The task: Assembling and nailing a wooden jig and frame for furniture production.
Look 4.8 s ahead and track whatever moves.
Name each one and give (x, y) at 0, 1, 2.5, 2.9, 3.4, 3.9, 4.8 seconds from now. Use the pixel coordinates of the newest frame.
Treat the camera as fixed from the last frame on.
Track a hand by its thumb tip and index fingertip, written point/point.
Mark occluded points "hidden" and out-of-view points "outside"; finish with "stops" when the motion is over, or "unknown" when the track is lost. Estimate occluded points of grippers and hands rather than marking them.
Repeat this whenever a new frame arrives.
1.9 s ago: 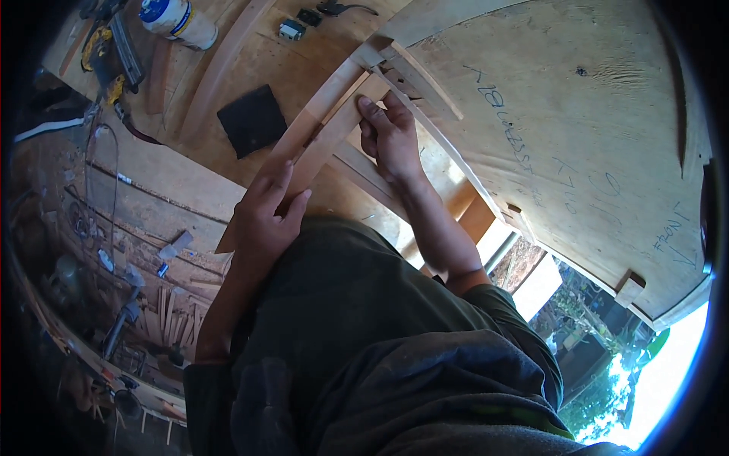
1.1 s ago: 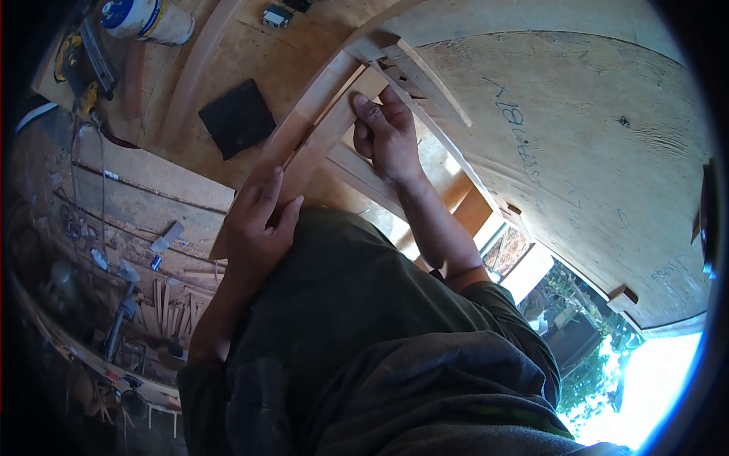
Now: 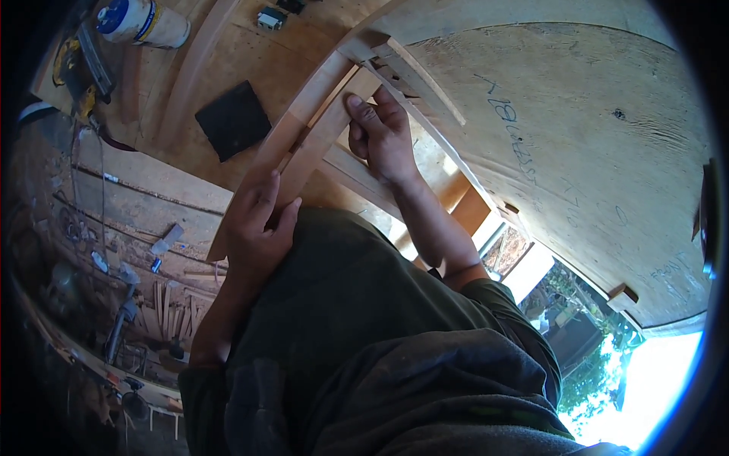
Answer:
short flat wooden strip: (317, 140) (378, 161) (450, 214) (449, 209) (450, 209) (454, 202) (419, 222)
left hand: (291, 204)/(277, 171) (317, 201)/(317, 175) (466, 191)/(458, 190) (467, 188)/(460, 190) (469, 189)/(462, 189) (472, 184)/(465, 185) (422, 236)/(433, 211)
right hand: (353, 100)/(347, 88) (444, 169)/(430, 156) (421, 260)/(424, 247) (421, 256)/(421, 242) (419, 255)/(419, 240) (424, 248)/(423, 234) (418, 288)/(422, 265)

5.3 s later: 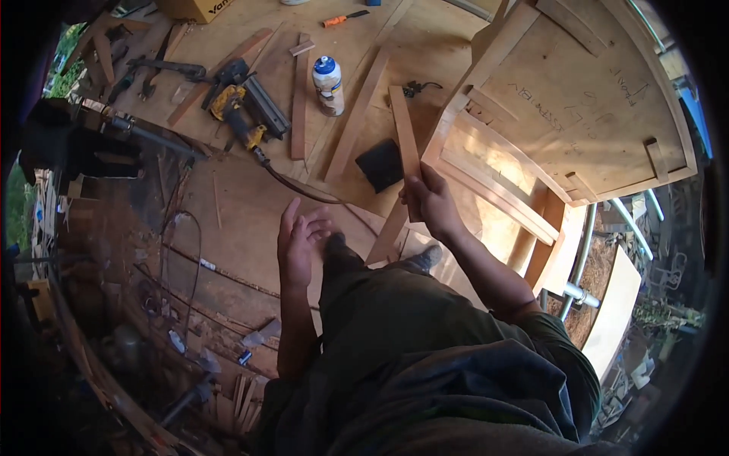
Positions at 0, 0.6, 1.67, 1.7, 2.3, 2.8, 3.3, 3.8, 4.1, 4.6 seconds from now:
short flat wooden strip: (406, 139) (305, 107) stops
left hand: (300, 217)/(303, 197) (233, 164)/(260, 157) (213, 249)/(213, 239) (204, 253)/(204, 243) (90, 254)/(91, 249) (76, 87)/(85, 76) (164, 1)/(169, 2) (157, 3)/(164, 5) outside outside
right hand: (412, 177)/(406, 163) (263, 193)/(280, 147) (321, 182)/(309, 175) (300, 188)/(290, 181) (116, 200)/(110, 197) (136, 107)/(135, 102) (189, 104)/(195, 103) (170, 208)/(175, 208) (170, 192)/(176, 194) (175, 195)/(179, 194)

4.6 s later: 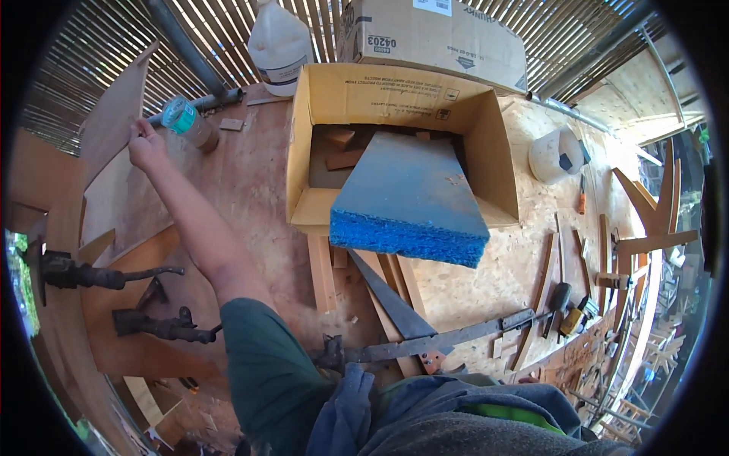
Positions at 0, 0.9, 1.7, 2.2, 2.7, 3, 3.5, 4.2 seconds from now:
plywood jig panel with small blocks: (115, 117) (469, 53) (560, 379) (566, 394) (565, 389) (565, 393) (573, 396) (598, 385)
left hand: (130, 130)/(134, 122) (414, 228)/(411, 230) (602, 364)/(620, 333) (590, 363)/(591, 343) (580, 348)/(580, 328) (578, 352)/(577, 331) (556, 358)/(563, 342) (579, 389)/(583, 380)
right hand: (520, 385)/(517, 383) (542, 377)/(536, 379) (575, 403)/(582, 390) (568, 407)/(572, 395) (564, 402)/(570, 388) (563, 407)/(568, 393) (568, 419)/(578, 411) (600, 394)/(606, 385)

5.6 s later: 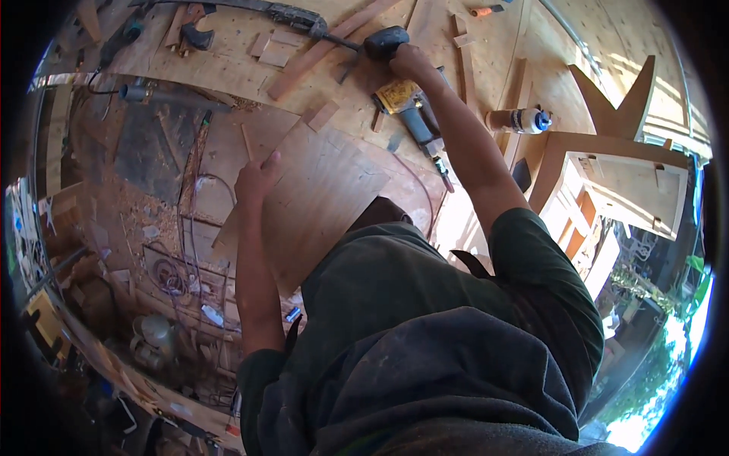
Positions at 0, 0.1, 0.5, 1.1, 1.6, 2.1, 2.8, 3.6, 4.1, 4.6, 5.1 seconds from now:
plywood jig panel with small blocks: (305, 199) (310, 199) (319, 198) (324, 191) (317, 193) (323, 192) (335, 196) (341, 204) (340, 203) (341, 199) (345, 205)
black rubber mallet: (385, 43) (388, 42) (460, 12) (350, 96) (372, 55) (442, 27) stops
yellow pneumatic nail gun: (410, 112) (410, 112) (410, 112) (410, 112) (410, 112) (421, 105) (368, 120) (371, 123) (367, 119) (374, 122) (380, 125)
left hand: (276, 154)/(263, 167) (279, 156)/(267, 170) (286, 158)/(275, 173) (290, 152)/(277, 167) (288, 152)/(274, 164) (290, 157)/(278, 168) (305, 158)/(295, 172) (313, 161)/(302, 173) (310, 162)/(299, 175) (313, 157)/(303, 170) (317, 161)/(304, 173)
right hand: (393, 61)/(398, 60) (396, 59)/(401, 56) outside (362, 122)/(357, 125) (391, 76)/(393, 87) (403, 127)/(437, 90) (381, 136)/(374, 123) (387, 138)/(385, 129) (386, 132)/(382, 124) (389, 136)/(385, 126) (393, 138)/(388, 128)

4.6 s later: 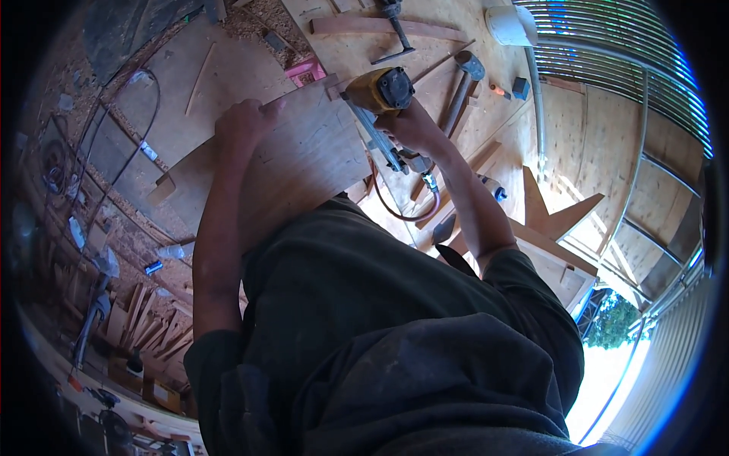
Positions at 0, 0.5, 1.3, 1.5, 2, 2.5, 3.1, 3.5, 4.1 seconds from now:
plywood jig panel with small blocks: (279, 162) (279, 170) (274, 164) (274, 161) (254, 164) (276, 123) (255, 127) (244, 132) (243, 136)
yellow pneumatic nail gun: (383, 100) (386, 111) (375, 94) (377, 91) (463, 137) (514, 176) (428, 143) (414, 147) (398, 146)
left hand: (280, 103)/(256, 113) (280, 110)/(253, 117) (279, 106)/(254, 115) (278, 104)/(250, 111) (254, 141)/(237, 119) (297, 160)/(315, 131) (290, 161)/(308, 137) (278, 170)/(296, 146) (280, 171)/(298, 146)
right hand: (374, 122)/(374, 112) (373, 127)/(371, 116) (366, 116)/(369, 110) (365, 107)/(365, 104) (396, 129)/(399, 123) (448, 177)/(453, 154) (399, 164)/(399, 156) (388, 167)/(390, 158) (381, 165)/(378, 152)

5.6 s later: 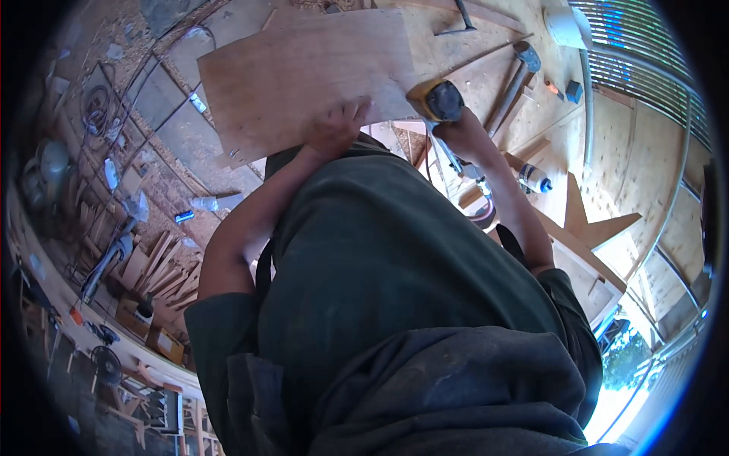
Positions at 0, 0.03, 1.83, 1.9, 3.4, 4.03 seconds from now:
plywood jig panel with small blocks: (305, 82) (305, 84) outside outside (278, 61) (278, 61)
yellow pneumatic nail gun: (437, 106) (439, 106) (477, 175) (472, 172) (410, 76) (417, 75)
left hand: (349, 119)/(364, 99) (350, 120)/(364, 100) (420, 13)/outside (414, 12)/outside (330, 25)/(298, 24) (333, 25)/(302, 23)
right hand: (436, 132)/(434, 120) (438, 134)/(437, 120) (457, 168)/(463, 164) (448, 162)/(458, 161) (395, 90)/(404, 72) (400, 91)/(406, 82)

